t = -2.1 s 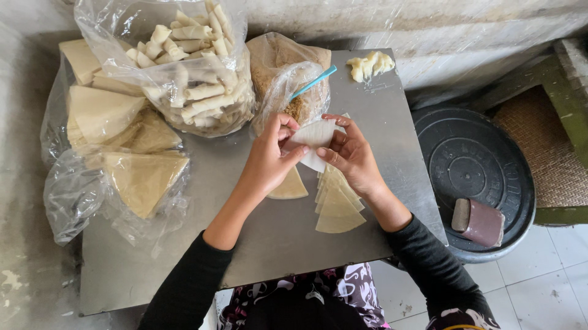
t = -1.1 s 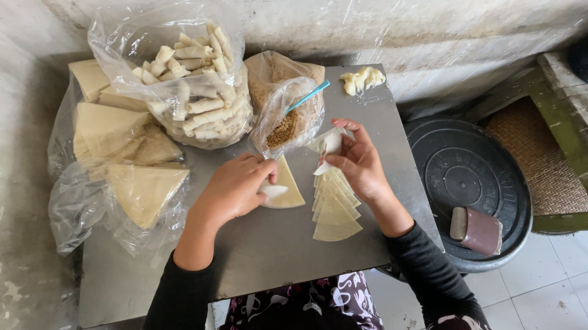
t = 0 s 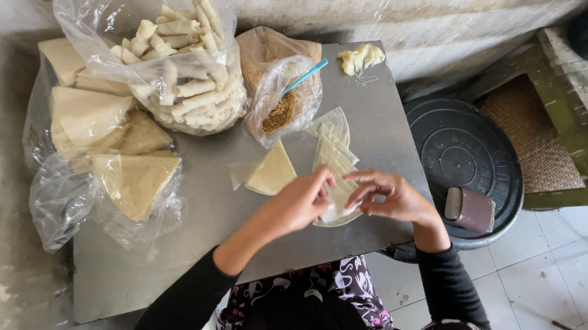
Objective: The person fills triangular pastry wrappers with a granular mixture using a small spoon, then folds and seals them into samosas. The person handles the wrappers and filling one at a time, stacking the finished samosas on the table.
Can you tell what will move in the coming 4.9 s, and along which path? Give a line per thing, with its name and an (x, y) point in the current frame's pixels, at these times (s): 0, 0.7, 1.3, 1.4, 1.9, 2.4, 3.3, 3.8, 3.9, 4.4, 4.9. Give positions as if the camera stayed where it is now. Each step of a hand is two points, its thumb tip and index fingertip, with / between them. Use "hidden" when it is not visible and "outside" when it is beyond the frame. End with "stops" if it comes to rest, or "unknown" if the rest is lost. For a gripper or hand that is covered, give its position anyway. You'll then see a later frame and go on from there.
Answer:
small teal plastic spoon: (303, 78) (303, 78) (297, 68) (298, 73) (299, 85) (301, 81) (291, 83) (303, 84) (298, 88) (293, 88) (316, 82)
left hand: (331, 202)/(327, 185) (326, 216)/(315, 193) (322, 210)/(316, 188) (325, 211)/(316, 188) (329, 215)/(316, 195) stops
right hand: (360, 207)/(345, 176) (361, 222)/(349, 190) (318, 70)/(323, 61) (318, 75)/(323, 70) (309, 89)/(316, 84) (316, 86)/(325, 81) (317, 88)/(325, 86) (329, 85)/(338, 83) (324, 89)/(333, 86) (315, 91)/(330, 76) (337, 80)/(329, 84)

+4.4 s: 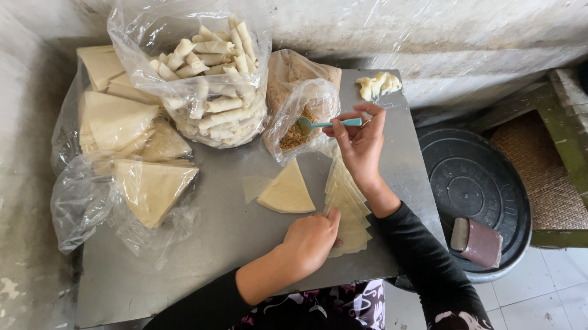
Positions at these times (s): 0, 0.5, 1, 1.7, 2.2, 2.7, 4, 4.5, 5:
small teal plastic spoon: (327, 124) (341, 119) (346, 120) (397, 226) (380, 261) (382, 242) (337, 130) (340, 130) (391, 210)
left hand: (340, 241)/(327, 224) (341, 243)/(328, 224) (340, 243)/(328, 222) (338, 247)/(322, 232) (332, 245)/(323, 242) stops
right hand: (338, 122)/(353, 109) (358, 113)/(350, 116) (368, 110)/(364, 112) (423, 221)/(416, 217) (390, 268)/(393, 265) (396, 250)/(413, 245) (351, 127)/(350, 124) (361, 123)/(356, 123) (418, 208)/(412, 204)

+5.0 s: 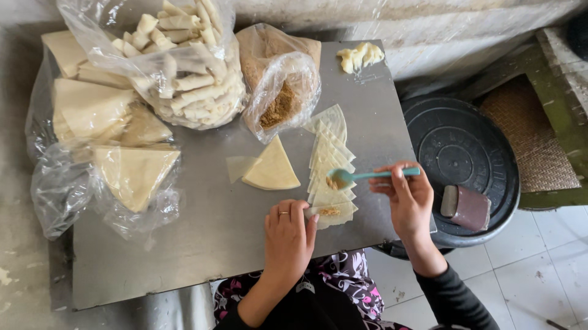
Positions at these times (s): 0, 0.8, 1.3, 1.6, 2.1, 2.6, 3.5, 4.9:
small teal plastic spoon: (372, 175) (366, 175) (298, 97) stops
triangular pastry wrapper: (332, 206) (332, 206) (332, 206) (330, 204) (332, 206) (330, 206) (328, 199) (320, 169)
left hand: (315, 217)/(306, 207) (318, 215)/(312, 213) (318, 219)/(308, 204) (315, 219)/(309, 204) (317, 220)/(311, 205) (320, 226)/(325, 217) (327, 212)/(320, 207) (321, 193)/(309, 163)
right hand: (400, 171)/(393, 168) (382, 183)/(384, 178) (308, 102)/(312, 82) (358, 182)/(363, 178) (355, 211)/(359, 207) (345, 231)/(345, 210) (337, 207)/(338, 200) (350, 172)/(320, 140)

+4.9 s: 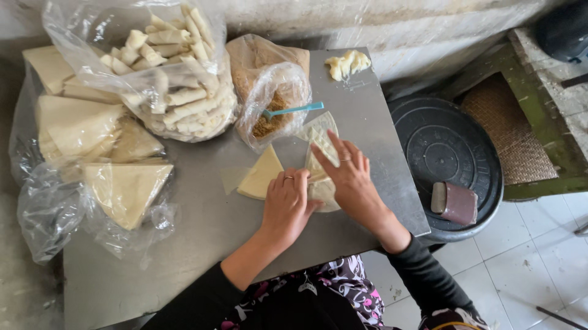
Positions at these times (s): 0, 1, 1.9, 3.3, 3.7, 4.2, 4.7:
small teal plastic spoon: (292, 110) (292, 110) (297, 109) (307, 112) (305, 113) (297, 115) (299, 113)
triangular pastry wrapper: (318, 179) (157, 16) hidden hidden hidden hidden hidden
left hand: (320, 203)/(307, 174) (323, 202)/(307, 178) (309, 193)/(297, 180) (339, 214)/(332, 203) (329, 217)/(324, 205) (331, 222)/(326, 213) (330, 221)/(323, 213)
right hand: (347, 181)/(317, 150) (190, 17)/(195, 2) (303, 114)/(300, 103) (319, 117)/(318, 106) (316, 116)/(316, 105) (312, 118)/(309, 108) (311, 117)/(308, 108)

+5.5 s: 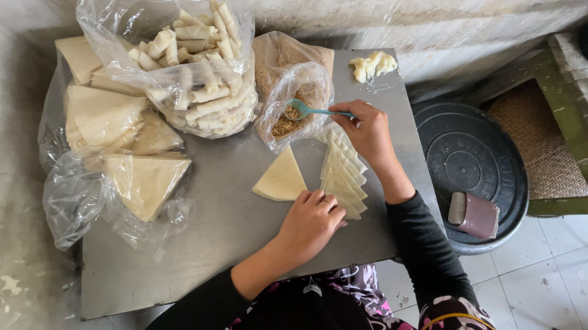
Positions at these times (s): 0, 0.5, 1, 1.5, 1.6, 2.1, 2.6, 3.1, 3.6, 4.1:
small teal plastic spoon: (321, 111) (323, 114) (374, 180) (369, 208) (367, 211) (371, 209) (318, 125) stops
left hand: (342, 226)/(336, 217) (340, 216)/(337, 208) (329, 219)/(328, 211) (330, 223)/(337, 212) (329, 222)/(337, 211) (323, 214)/(315, 211) (351, 228)/(332, 201) (342, 207)/(331, 190) (325, 215)/(318, 209) (329, 214)/(326, 208)
right hand: (333, 116)/(332, 107) (335, 118)/(337, 110) (385, 188)/(384, 178) (390, 219)/(391, 212) (391, 222)/(390, 215) (391, 219)/(393, 215) (328, 138)/(328, 110) (371, 191)/(373, 182) (365, 212)/(371, 209) (363, 212)/(372, 206)

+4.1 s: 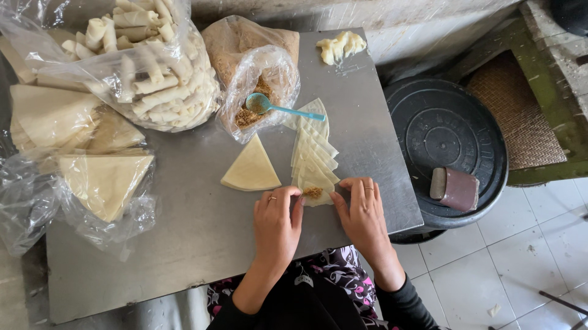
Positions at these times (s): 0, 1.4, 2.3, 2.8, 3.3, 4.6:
triangular pastry wrapper: (315, 190) (311, 184) (310, 175) (301, 154) (304, 147) (80, 55)
left hand: (301, 199)/(297, 193) (305, 192)/(301, 187) (304, 178)/(298, 178) (302, 175)/(293, 151) (303, 177)/(292, 153) (303, 177)/(297, 166)
right hand: (335, 194)/(344, 188) (325, 191)/(325, 182) (325, 176)/(320, 168) (330, 164)/(310, 132) (319, 149)/(317, 134) (281, 63)/(278, 56)

